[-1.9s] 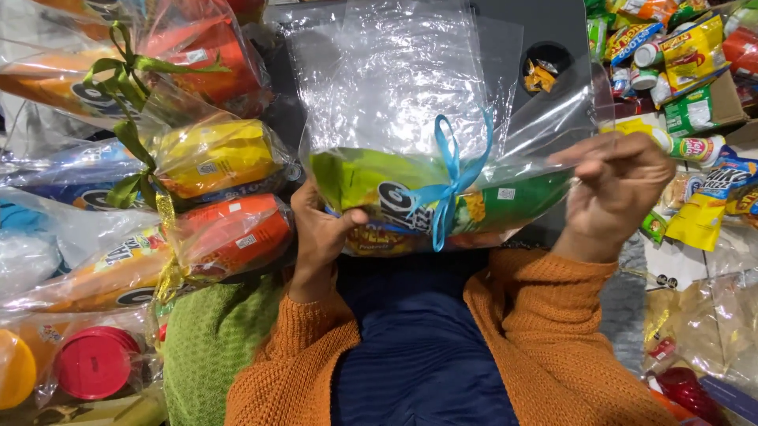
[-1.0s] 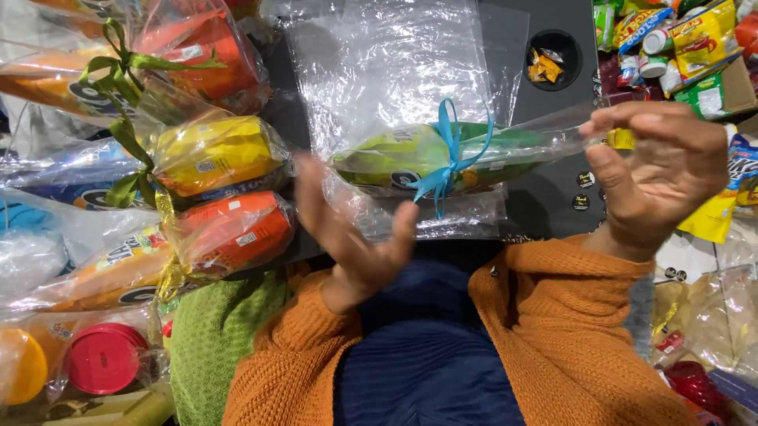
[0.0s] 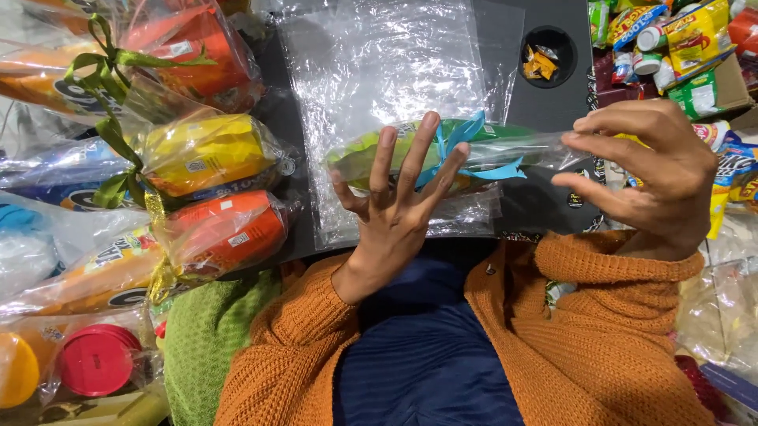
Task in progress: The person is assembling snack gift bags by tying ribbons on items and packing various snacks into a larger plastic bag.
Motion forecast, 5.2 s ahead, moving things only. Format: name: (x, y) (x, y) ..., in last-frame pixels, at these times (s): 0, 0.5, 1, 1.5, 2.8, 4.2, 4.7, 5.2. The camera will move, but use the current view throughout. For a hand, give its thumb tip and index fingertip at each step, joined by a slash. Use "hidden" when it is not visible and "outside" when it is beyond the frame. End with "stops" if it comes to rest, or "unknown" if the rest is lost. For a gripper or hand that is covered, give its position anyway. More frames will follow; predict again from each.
green snack gift bag with blue ribbon: (438, 155) (438, 155) (438, 156) (439, 156) (427, 144) (418, 150) (427, 153) (475, 183)
left hand: (383, 171)/(465, 147) (376, 175)/(463, 147) (395, 160)/(463, 148) (394, 174)/(460, 148) (465, 180)/(431, 130) (437, 206)/(410, 171) (322, 186)/(251, 137) (332, 163)/(335, 166)
right hand: (546, 174)/(570, 140) (566, 137)/(614, 129) (537, 175)/(566, 142) (571, 160)/(570, 167) (501, 161)/(512, 137) (489, 189)/(507, 105) (471, 187)/(514, 116) (545, 193)/(569, 129)

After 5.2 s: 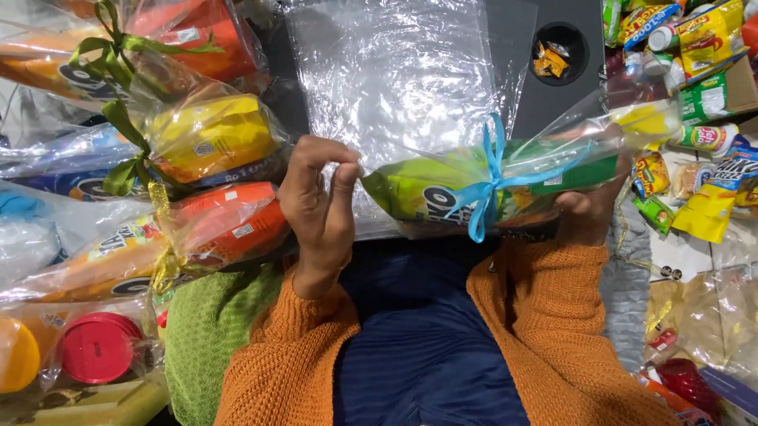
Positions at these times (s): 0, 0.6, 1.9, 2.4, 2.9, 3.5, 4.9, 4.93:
green snack gift bag with blue ribbon: (491, 183) (508, 196) (512, 204) (511, 197) (526, 161) (574, 138) (544, 52) (557, 50)
left hand: (349, 160)/(352, 163) (390, 210)/(407, 201) (377, 214)/(395, 203) (385, 197)/(392, 202) (390, 176)/(387, 143) (426, 207)/(408, 146) (415, 80)/outside (414, 81)/(359, 3)
right hand: (560, 196)/(587, 132) (572, 204)/(591, 144) (577, 212)/(590, 157) (578, 211)/(607, 155) (593, 196)/(639, 131) (666, 182)/(671, 119) (646, 80)/outside (672, 74)/(754, 45)

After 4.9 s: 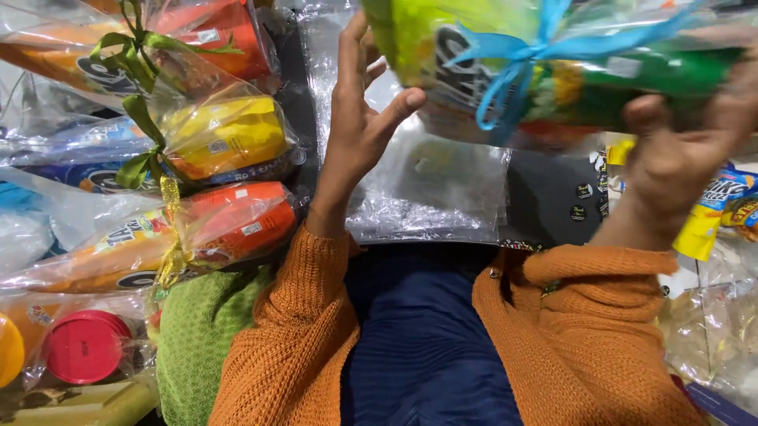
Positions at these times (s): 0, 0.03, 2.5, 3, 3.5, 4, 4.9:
green snack gift bag with blue ribbon: (545, 69) (556, 68) hidden (336, 11) (329, 14) (340, 7) (340, 7)
stack of clear plastic bags: (415, 148) (415, 148) (473, 150) (472, 149) (472, 151) (482, 153) (481, 159)
single clear plastic bag: hidden hidden hidden hidden hidden (479, 153) (499, 153)
left hand: (424, 89)/(370, 8) (423, 90)/(373, 15) (411, 138)/(389, 92) (404, 140)/(388, 100) (406, 142)/(390, 102) (398, 142)/(374, 105) (414, 166)/(445, 168)
right hand: (637, 99)/(746, 50) (661, 96)/(735, 72) unknown

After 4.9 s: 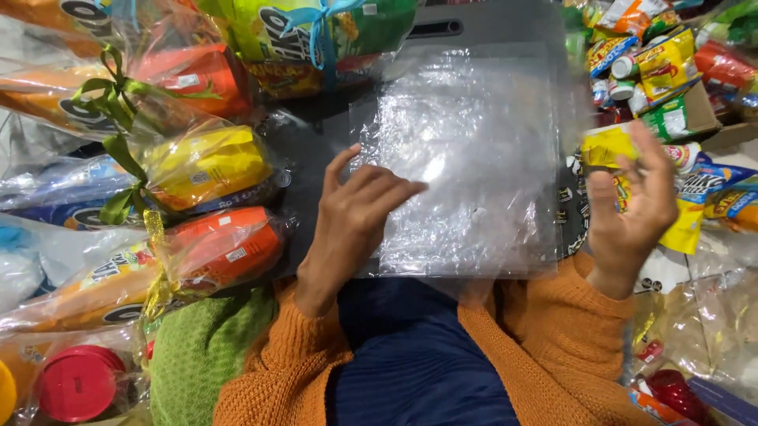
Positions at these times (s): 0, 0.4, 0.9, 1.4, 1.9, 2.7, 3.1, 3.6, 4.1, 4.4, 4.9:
single clear plastic bag: (474, 166) (479, 201) (435, 187) (434, 183) (429, 177) (425, 175) (426, 174) (429, 173) (431, 174) (432, 174) (429, 180)
left hand: (394, 183)/(423, 183) (379, 158)/(394, 157) (496, 249)/(481, 211) (487, 245)/(477, 211) (433, 201)/(440, 186) (447, 207)/(451, 192) (451, 207)/(452, 194) (447, 202)/(454, 193) (446, 204)/(456, 194) (447, 202)/(457, 194) (448, 209)/(452, 196)
right hand: (601, 172)/(635, 131) (591, 193)/(600, 189) (498, 208)/(517, 223) (502, 223)/(493, 235) (547, 204)/(557, 196) (589, 209)/(594, 207) (586, 221)/(587, 222) (615, 215)/(626, 204) (645, 175)/(655, 161) (628, 159)/(621, 156) (609, 168)/(612, 164)

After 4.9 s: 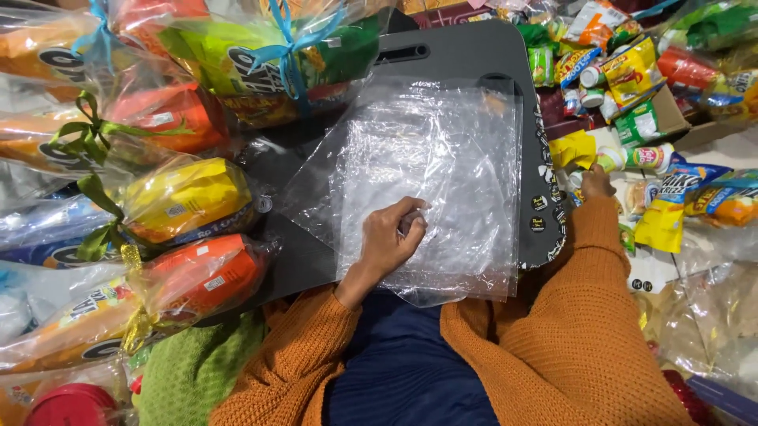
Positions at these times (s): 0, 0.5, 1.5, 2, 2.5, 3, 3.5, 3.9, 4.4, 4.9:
single clear plastic bag: (403, 195) (403, 195) (438, 167) (483, 224) (492, 214) (463, 211) (449, 213) (447, 216) (460, 219) (462, 227)
yellow-green snack cup: (604, 157) (622, 174) (427, 197) (451, 201) (402, 227) (386, 222) (365, 233) (349, 239) stops
left hand: (421, 222)/(425, 209) (429, 216)/(433, 195) (517, 282)/(527, 275) (392, 214)/(342, 165) (491, 286)/(490, 247) (483, 304)/(502, 294) (350, 216)/(335, 183) (357, 212)/(360, 210) (356, 211)/(358, 209) (356, 213)/(355, 199)
right hand: (585, 172)/(588, 168) (620, 185)/(675, 193) (457, 238)/(470, 183) (494, 221)/(497, 180) (479, 237)/(454, 190) (427, 225)/(399, 212) (428, 246)/(410, 204) (567, 258)/(534, 197) (638, 231)/(606, 204) (622, 282)/(610, 259)

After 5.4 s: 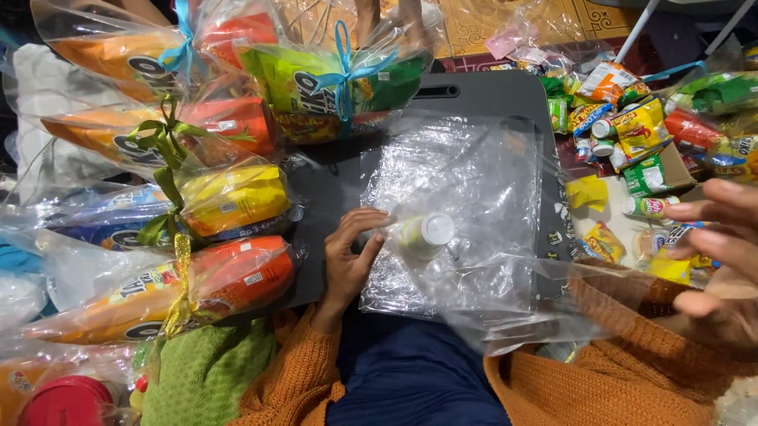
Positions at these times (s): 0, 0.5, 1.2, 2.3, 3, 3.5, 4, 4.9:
single clear plastic bag: (497, 260) (495, 256) (479, 258) (420, 231) (404, 216) (392, 194) (422, 206) (402, 205)
small yellow and blue snack packet: (602, 243) (602, 243) (602, 243) (602, 243) (602, 243) (602, 243) (655, 211) (532, 298)
left hand: (385, 232)/(388, 222) (379, 232)/(379, 227) (373, 239)/(378, 217) (364, 237)/(376, 250) (315, 233)/(362, 225) (356, 226)/(365, 213) (356, 218)/(329, 189) (477, 355)/(469, 229)
right hand: (694, 306)/(702, 236) (612, 261)/(639, 243) (652, 188)/(644, 197) (573, 189)/(601, 193) (583, 224)/(608, 213) (595, 254)/(625, 251) (653, 216)/(691, 214) (597, 290)/(584, 282)

